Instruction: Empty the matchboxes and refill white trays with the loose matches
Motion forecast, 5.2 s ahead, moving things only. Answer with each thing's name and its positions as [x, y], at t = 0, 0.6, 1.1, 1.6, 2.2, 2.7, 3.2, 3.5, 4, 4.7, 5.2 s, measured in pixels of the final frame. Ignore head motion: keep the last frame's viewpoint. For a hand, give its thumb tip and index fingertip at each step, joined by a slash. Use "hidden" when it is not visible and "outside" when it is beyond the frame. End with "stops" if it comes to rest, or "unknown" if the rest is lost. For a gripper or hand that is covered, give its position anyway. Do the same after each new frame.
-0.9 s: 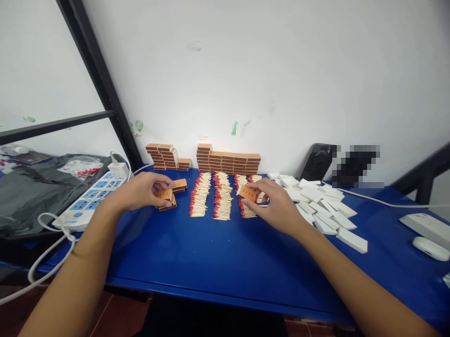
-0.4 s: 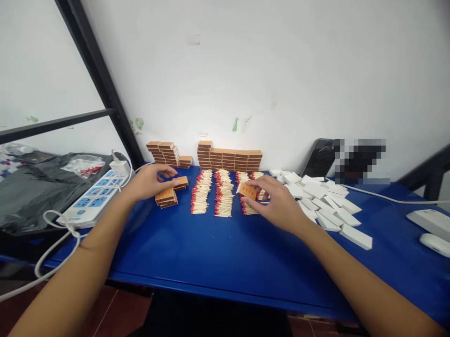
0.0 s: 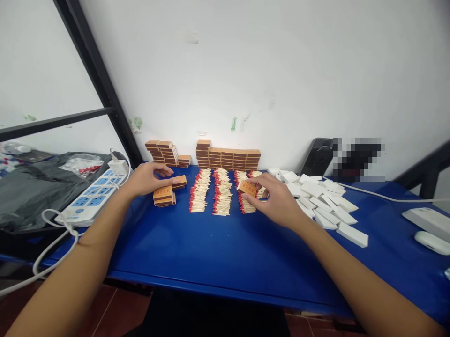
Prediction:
orange matchbox sleeve: [248, 187] [248, 188] [248, 188] [247, 186] [220, 147] [214, 147] stops
left hand: [179, 181]/[173, 177] [177, 187]/[174, 177] [176, 190]/[175, 179] [175, 180]/[171, 171] [168, 168]/[168, 167] [189, 154]/[185, 157] [202, 151]/[195, 156] [200, 151]/[194, 156] [199, 159]/[193, 162] [197, 166]/[196, 166] [197, 167]/[196, 167]
right hand: [245, 193]/[246, 183] [245, 194]/[246, 184] [245, 194]/[245, 184] [245, 192]/[244, 182] [220, 151]/[219, 147] [216, 146]/[218, 145] [218, 149]/[218, 148] [218, 149]/[219, 147] [259, 147]/[266, 150] [268, 169]/[260, 170] [264, 171]/[260, 171]

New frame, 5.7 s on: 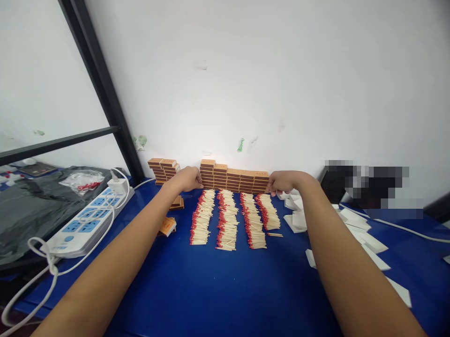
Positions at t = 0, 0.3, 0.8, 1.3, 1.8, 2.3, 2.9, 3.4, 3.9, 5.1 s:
orange matchbox sleeve: [177, 200] [177, 200] [177, 200] [177, 200] [177, 200] [176, 198] [237, 266] [236, 226] [247, 221] [290, 261]
orange matchbox sleeve: [177, 206] [177, 206] [177, 206] [177, 206] [177, 206] [177, 204] [243, 276] [239, 271] stops
white tray of matches: hidden hidden hidden hidden hidden hidden hidden hidden [234, 225] [266, 303]
left hand: [202, 188]/[201, 187] [203, 183]/[199, 186] [206, 173]/[198, 178] [207, 171]/[199, 175] [204, 167]/[195, 169] [175, 211]/[172, 203] [242, 292]/[239, 269] [242, 236]/[243, 211] [241, 229]/[242, 214] [263, 321]/[263, 284]
right hand: [274, 194]/[270, 195] [278, 193]/[273, 194] [248, 177]/[247, 178] [230, 172]/[228, 172] [225, 172]/[218, 171] [224, 182]/[222, 188] [277, 212]/[273, 216] [243, 225]/[245, 219] [250, 221]/[251, 222] [292, 251]/[290, 251]

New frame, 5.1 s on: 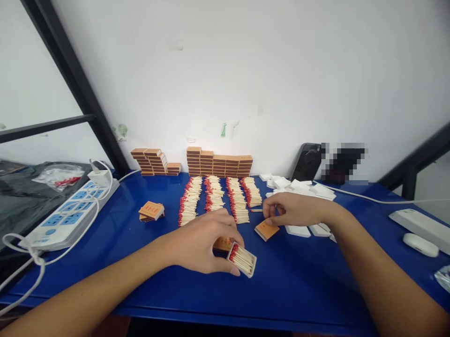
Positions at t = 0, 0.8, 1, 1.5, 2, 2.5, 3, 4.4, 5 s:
orange matchbox sleeve: [266, 229] [266, 230] [266, 230] [266, 230] [266, 230] [266, 230] [266, 230] [218, 155] [218, 152]
orange matchbox sleeve: [223, 244] [242, 211] [232, 212] [230, 201] [226, 196] [234, 196] [268, 203] [221, 150] [220, 147]
white tray of matches: [243, 259] [223, 240] [225, 244] stops
white tray of matches: hidden hidden hidden hidden hidden [217, 202] [224, 243] stops
left hand: [243, 277]/[243, 249] [218, 253]/[222, 234] [229, 246]/[218, 228] [226, 213]/[226, 198] [225, 207]/[224, 195] [225, 211]/[221, 193] [225, 259]/[229, 241] [228, 263]/[228, 243] [227, 262]/[226, 241]
right hand: [270, 222]/[269, 223] [242, 225]/[244, 213] [235, 223]/[234, 209] [233, 212]/[239, 192] [233, 204]/[238, 194] [238, 192]/[249, 203] [272, 200]/[264, 193] [218, 161]/[222, 153] [219, 157]/[221, 147]

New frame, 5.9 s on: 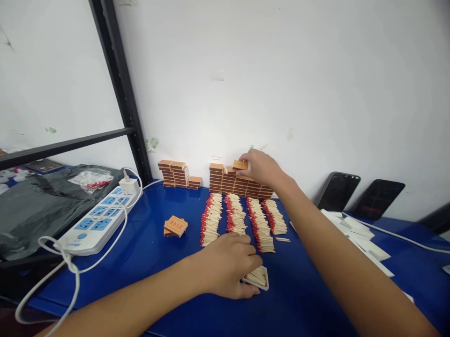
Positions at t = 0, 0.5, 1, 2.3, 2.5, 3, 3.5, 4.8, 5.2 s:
orange matchbox sleeve: [240, 165] [248, 175] [244, 173] stops
orange matchbox sleeve: [176, 225] [176, 225] [176, 225] [176, 225] [176, 225] [176, 224] [176, 226] [295, 268] [262, 214]
orange matchbox: [173, 230] [173, 230] [173, 230] [173, 230] [173, 230] [173, 230] [176, 233] [293, 274] [294, 269]
left hand: [259, 295]/[255, 270] [275, 304]/[260, 263] [217, 173]/[203, 174] [223, 170]/[208, 173] [223, 172]/[208, 175] [206, 146]/[195, 147] [213, 142]/[204, 143] [270, 236]/[263, 227] [263, 228]/[257, 215]
right hand: [239, 172]/[242, 165] [246, 177]/[247, 170] [242, 176]/[250, 172] [233, 175]/[247, 171] [234, 174]/[248, 170] [181, 216]/[194, 207] [176, 238]/[182, 228] [307, 283]/[298, 263] [269, 225]/[262, 210]

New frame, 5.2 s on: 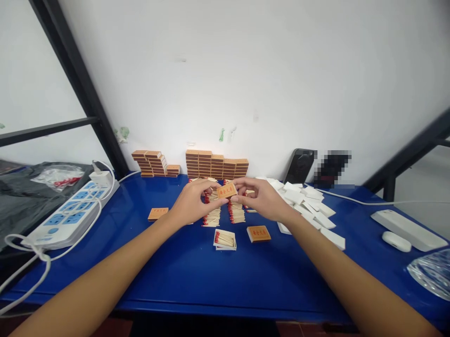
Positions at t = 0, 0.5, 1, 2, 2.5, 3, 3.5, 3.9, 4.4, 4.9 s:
orange matchbox sleeve: [226, 190] [226, 193] [233, 196] [249, 194] [254, 195] [253, 179] [231, 158] stops
orange matchbox sleeve: [157, 213] [157, 213] [157, 213] [159, 214] [160, 215] [167, 192] [195, 192] [202, 196] [208, 198] [219, 198]
white tray of matches: hidden hidden [221, 199] [199, 243] stops
left hand: [228, 202]/[224, 192] [223, 202]/[223, 193] [226, 207]/[225, 193] [197, 255]/[199, 238] [160, 222]/[165, 199] [171, 200]/[167, 195] [199, 198]/[198, 189] [207, 203]/[206, 192] [210, 206]/[211, 192] [219, 207]/[219, 192]
right hand: [231, 198]/[228, 187] [234, 196]/[236, 192] [237, 192]/[242, 201] [251, 188]/[251, 189] [258, 189]/[257, 189] [254, 173]/[256, 177] [231, 151]/[237, 153] [231, 162]/[236, 160] [233, 170]/[235, 174] [221, 197]/[229, 196]

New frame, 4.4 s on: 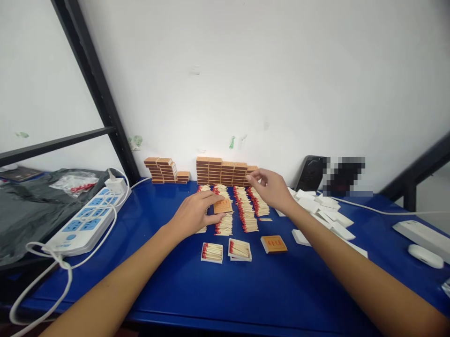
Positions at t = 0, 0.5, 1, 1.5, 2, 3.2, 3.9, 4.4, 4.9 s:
orange matchbox: [274, 244] [274, 244] [274, 244] [274, 244] [274, 244] [274, 243] [274, 225] [274, 226] [253, 219]
orange matchbox sleeve: [223, 206] [235, 206] [239, 205] [255, 170] [253, 166] stops
white tray of matches: hidden hidden [226, 207] [219, 195] [218, 197] [221, 206] [259, 277] [211, 246] [211, 248]
left hand: [223, 214]/[224, 200] [234, 215]/[233, 200] [234, 217]/[231, 199] [220, 203]/[215, 189] [219, 205]/[215, 191] [227, 214]/[222, 201] [265, 296]/[262, 275] [209, 256]/[206, 243] [236, 227]/[233, 210]
right hand: [246, 177]/[248, 181] [237, 206]/[243, 204] [243, 201]/[245, 210] [257, 165]/[263, 170] [253, 166]/[262, 167] [283, 255]/[275, 239] [276, 236]/[277, 225] [276, 236]/[279, 226] [255, 229]/[252, 215]

